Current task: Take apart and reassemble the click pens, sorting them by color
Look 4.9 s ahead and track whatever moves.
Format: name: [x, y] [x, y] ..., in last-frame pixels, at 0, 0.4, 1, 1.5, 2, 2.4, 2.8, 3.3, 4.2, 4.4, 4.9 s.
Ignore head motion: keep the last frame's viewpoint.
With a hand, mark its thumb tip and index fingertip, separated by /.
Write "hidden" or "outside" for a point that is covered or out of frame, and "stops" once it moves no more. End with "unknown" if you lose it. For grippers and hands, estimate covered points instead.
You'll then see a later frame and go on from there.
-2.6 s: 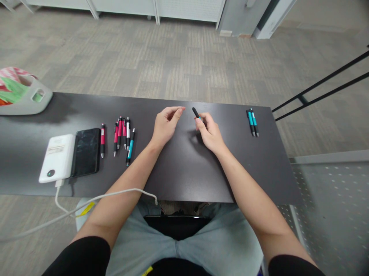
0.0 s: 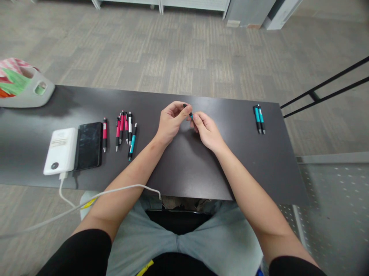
teal click pen barrel: [193, 117] [195, 119] [198, 121] [199, 122] hidden hidden hidden hidden hidden hidden hidden
black pen grip section: [189, 111] [190, 112] [191, 114] [187, 110] [180, 106] [187, 122] stops
white ink refill: hidden hidden hidden [192, 116] [198, 112] [207, 106] [206, 106] [201, 110] [212, 102] [212, 103] [207, 104]
small metal pen tip: [184, 105] [184, 106] [183, 106] [183, 100] [180, 117] stops
small pen spring: hidden hidden hidden hidden [195, 107] [205, 101] [204, 101] [199, 106] hidden hidden hidden
left hand: [193, 106]/[187, 110] [194, 106]/[187, 110] [194, 105]/[184, 111] [193, 100]/[185, 104] [183, 99]/[176, 96] [191, 118]/[190, 111] [190, 124]/[188, 116] [188, 124]/[186, 115] [190, 112]/[191, 111] [192, 121]/[198, 114] [190, 122]/[195, 116]
right hand: [185, 114]/[191, 123] [184, 116]/[191, 120] [186, 114]/[191, 120] [189, 118]/[190, 121] [196, 114]/[196, 118] [206, 107]/[203, 111] [205, 107]/[204, 112] [198, 110]/[200, 116] [209, 102]/[209, 109] [209, 103]/[208, 110] [205, 106]/[206, 112]

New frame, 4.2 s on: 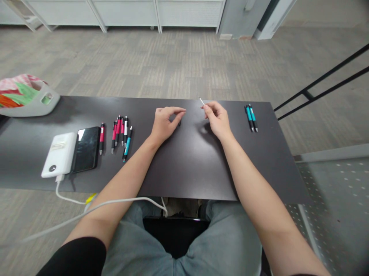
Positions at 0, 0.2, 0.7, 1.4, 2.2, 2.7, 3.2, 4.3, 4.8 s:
teal click pen barrel: hidden hidden hidden hidden [208, 106] [208, 109] [207, 114] [204, 118] [193, 120]
white ink refill: [202, 103] [202, 104] [198, 105] [181, 103] [185, 117] [187, 125] [187, 125] [187, 125] [184, 120]
left hand: [183, 114]/[185, 113] [186, 123]/[191, 116] [185, 124]/[189, 118] [179, 101]/[177, 104] [194, 131]/[194, 133] [185, 123]/[186, 118] [168, 116]/[169, 114] unknown
right hand: [199, 103]/[201, 110] [199, 103]/[201, 111] [197, 107]/[199, 113] [193, 108]/[195, 114] [202, 101]/[204, 104] [200, 106]/[207, 108] [200, 115]/[201, 114] [195, 121]/[199, 120] [184, 123]/[189, 127]

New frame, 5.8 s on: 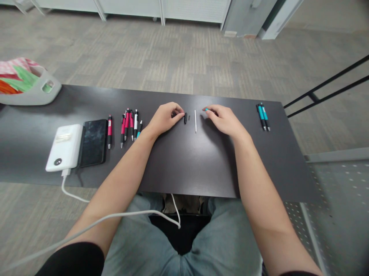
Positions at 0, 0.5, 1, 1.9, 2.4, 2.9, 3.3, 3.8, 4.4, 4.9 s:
teal click pen barrel: [208, 110] [210, 117] [208, 117] [206, 109] [208, 115] [201, 123] [201, 121] [201, 120] [219, 95] [219, 92]
white ink refill: [195, 121] [195, 121] [195, 121] [195, 121] [195, 121] [195, 121] [195, 121] [195, 121] [195, 120] [195, 107]
left hand: [182, 114]/[182, 115] [178, 118]/[180, 117] [178, 115]/[179, 112] [181, 111]/[179, 112] [181, 110]/[179, 112] [177, 106]/[177, 110] [179, 107]/[177, 110] [177, 107]/[177, 107] [199, 127]/[194, 126] [184, 114]/[181, 117]
right hand: [205, 112]/[199, 114] [207, 120]/[207, 118] [205, 121]/[203, 119] [197, 116]/[198, 117] [206, 119]/[200, 117] [210, 119]/[204, 113] [200, 124]/[196, 116] [199, 120]/[203, 120] [216, 91]/[221, 98] [214, 91]/[217, 93]

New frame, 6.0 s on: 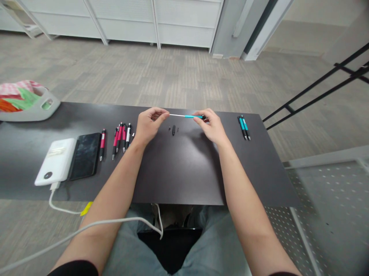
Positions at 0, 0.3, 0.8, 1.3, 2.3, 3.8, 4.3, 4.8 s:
teal click pen barrel: [195, 117] [180, 122] [178, 122] [179, 123] [180, 121] [177, 124] [177, 123] [169, 116]
white ink refill: [178, 116] [171, 116] [170, 115] [171, 115] [173, 110] [184, 119] [184, 119] [174, 110]
small pen spring: [178, 130] [178, 130] [178, 130] [178, 130] hidden [189, 115] [184, 119] [176, 108]
left hand: [171, 113]/[167, 115] [176, 112]/[170, 117] [173, 110]/[168, 117] [176, 109]/[170, 118] [180, 119]/[178, 116] [180, 127]/[180, 125] [181, 126]/[180, 125] [173, 118]/[170, 117]
right hand: [190, 118]/[191, 118] [175, 127]/[179, 125] [173, 127]/[179, 125] [172, 128]/[178, 126] [176, 121]/[179, 123] [186, 112]/[191, 114] [177, 119]/[184, 113] [172, 135]/[173, 126]

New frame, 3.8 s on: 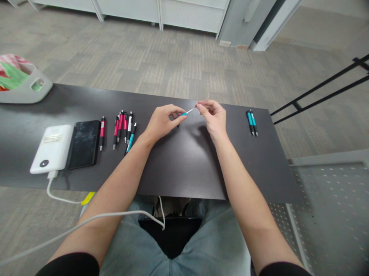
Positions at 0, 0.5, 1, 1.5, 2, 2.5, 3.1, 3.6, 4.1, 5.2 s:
teal click pen barrel: [182, 116] [183, 115] [174, 107] [176, 109] [180, 115] [181, 115] [177, 116] [177, 116] [178, 117] [179, 114]
black pen grip section: hidden hidden [179, 121] [196, 109] [200, 104] [194, 108] [190, 115] stops
white ink refill: [190, 110] [190, 111] [180, 101] [182, 103] [189, 110] hidden hidden hidden hidden hidden
small pen spring: [196, 107] [190, 110] [182, 98] [184, 101] [191, 109] hidden hidden hidden hidden hidden
left hand: [186, 119]/[185, 117] [187, 118]/[185, 116] [178, 109]/[175, 107] [180, 112]/[178, 109] [183, 117]/[183, 116] stops
right hand: [194, 102]/[198, 105] [184, 110]/[190, 104] [175, 127]/[177, 117] [191, 107]/[197, 104] [200, 101]/[205, 100] [192, 105]/[200, 104] [185, 110]/[198, 118] [185, 113]/[195, 121] [186, 111]/[197, 122] [187, 112]/[198, 120]

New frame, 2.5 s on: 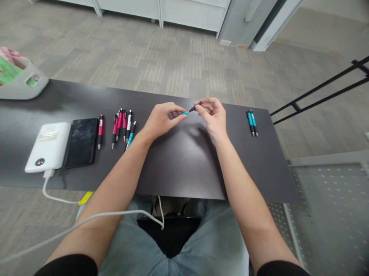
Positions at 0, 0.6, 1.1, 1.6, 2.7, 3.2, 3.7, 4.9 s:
teal click pen barrel: [182, 114] [178, 115] [178, 115] [178, 116] [180, 113] [182, 115] [180, 111] [172, 111]
black pen grip section: [195, 107] [190, 115] [189, 114] [192, 115] [191, 113] [192, 115] [190, 111] [186, 112]
left hand: [185, 117]/[185, 115] [183, 117]/[186, 116] [184, 118]/[185, 117] [184, 119]/[185, 117] [186, 117]/[185, 117] [185, 115]/[184, 121] [180, 112]/[182, 113] [177, 112]/[179, 112]
right hand: [193, 104]/[201, 104] [185, 109]/[199, 118] [185, 113]/[196, 120] [187, 110]/[197, 121] [188, 111]/[198, 120] [190, 114]/[195, 118] [189, 106]/[193, 119] [188, 111]/[191, 111]

